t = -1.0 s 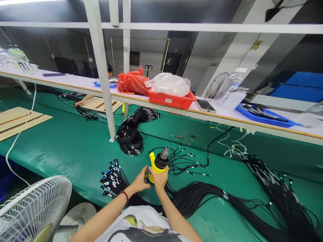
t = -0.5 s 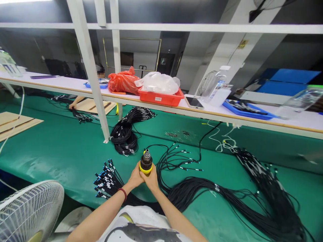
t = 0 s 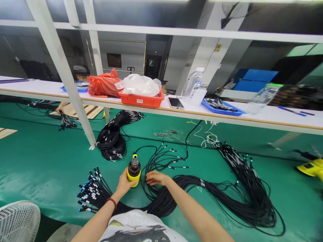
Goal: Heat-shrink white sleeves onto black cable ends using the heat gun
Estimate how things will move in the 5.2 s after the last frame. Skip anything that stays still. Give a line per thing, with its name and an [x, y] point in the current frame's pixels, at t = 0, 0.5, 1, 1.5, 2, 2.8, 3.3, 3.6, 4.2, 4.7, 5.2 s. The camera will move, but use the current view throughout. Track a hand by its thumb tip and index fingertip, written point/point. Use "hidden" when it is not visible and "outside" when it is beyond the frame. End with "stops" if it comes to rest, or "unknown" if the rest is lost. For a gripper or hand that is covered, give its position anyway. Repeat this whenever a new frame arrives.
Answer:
small bunch of black cables: [150, 171] [154, 161] [150, 170] [140, 176] stops
black cable with white sleeve: hidden hidden hidden hidden [118, 201] [117, 188] [119, 183] [124, 175] [131, 157] stops
left hand: [136, 181]/[132, 168] [135, 183]/[132, 169] [126, 190]/[126, 177] [109, 198]/[112, 196] [113, 200]/[114, 199] [108, 188]/[113, 189] [113, 186]/[116, 188] [117, 172]/[113, 181] [127, 152]/[121, 161] [128, 152]/[124, 160] [128, 154]/[127, 158]
right hand: [146, 176]/[146, 174] [155, 160]/[153, 158] [153, 185]/[150, 183] [126, 204]/[125, 205] [122, 201]/[122, 203] [123, 189]/[124, 192] [125, 184]/[126, 192] [129, 173]/[132, 180] [135, 156]/[139, 162] stops

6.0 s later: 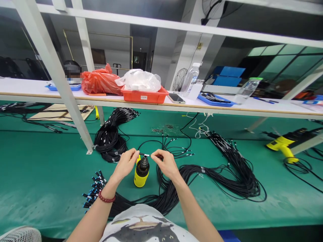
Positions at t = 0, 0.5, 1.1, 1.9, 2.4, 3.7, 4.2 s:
left hand: [140, 150]/[137, 160] [140, 153]/[139, 158] [141, 154]/[140, 157] [140, 152]/[137, 161] [140, 152]/[138, 159] [117, 196]/[120, 197] [134, 187]/[134, 190]
right hand: [153, 156]/[151, 159] [151, 155]/[151, 161] [152, 156]/[150, 158] [151, 156]/[150, 161] [151, 156]/[151, 162] [154, 183]/[152, 186] [145, 189]/[145, 192]

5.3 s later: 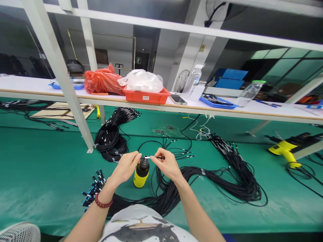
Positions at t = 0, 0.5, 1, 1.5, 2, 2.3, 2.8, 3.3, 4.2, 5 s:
left hand: [142, 154]/[138, 165] [142, 154]/[139, 160] [141, 152]/[138, 161] [142, 154]/[139, 158] [141, 152]/[138, 161] [140, 155]/[140, 158] [140, 154]/[139, 158] [141, 154]/[139, 160] [140, 151]/[138, 162] [119, 201]/[123, 196]

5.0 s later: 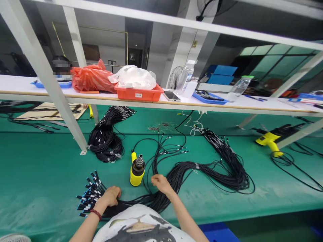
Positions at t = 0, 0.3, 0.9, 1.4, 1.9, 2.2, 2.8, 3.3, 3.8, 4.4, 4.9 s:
black cable with white sleeve: hidden hidden [141, 177] [140, 167] [142, 157] [141, 155] stops
left hand: [115, 202]/[120, 197] [116, 199]/[120, 199] [123, 180]/[121, 187] [139, 170]/[137, 175] [136, 157]/[131, 166] [135, 154]/[132, 163] [135, 156]/[134, 158] [136, 154]/[133, 162] [135, 153]/[133, 161] [134, 152]/[132, 163] [135, 154]/[134, 157]

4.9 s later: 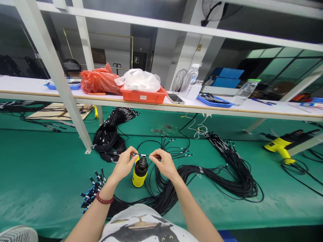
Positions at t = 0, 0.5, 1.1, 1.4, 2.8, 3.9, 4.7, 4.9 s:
black cable with white sleeve: [143, 155] [144, 155] [146, 156] [146, 154] [147, 145] stops
left hand: [139, 154]/[138, 157] [139, 154]/[138, 157] [140, 153]/[137, 160] [138, 153]/[138, 155] [124, 192]/[129, 181] [140, 181]/[140, 167] [109, 192]/[113, 190] [111, 194]/[114, 194]

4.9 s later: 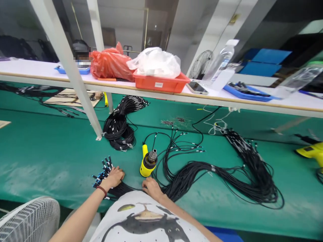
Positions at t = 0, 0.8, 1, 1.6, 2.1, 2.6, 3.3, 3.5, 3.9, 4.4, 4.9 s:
black cable with white sleeve: hidden [148, 187] [156, 176] [158, 161] [157, 153] [157, 151] stops
left hand: [120, 180]/[122, 180] [147, 184]/[145, 187] [143, 177]/[142, 180] [153, 162]/[152, 165] [151, 149]/[146, 158] [150, 149]/[148, 153] [151, 146]/[147, 155] [151, 146]/[146, 156] [150, 147]/[148, 152] [151, 147]/[147, 152] [151, 146]/[147, 156]

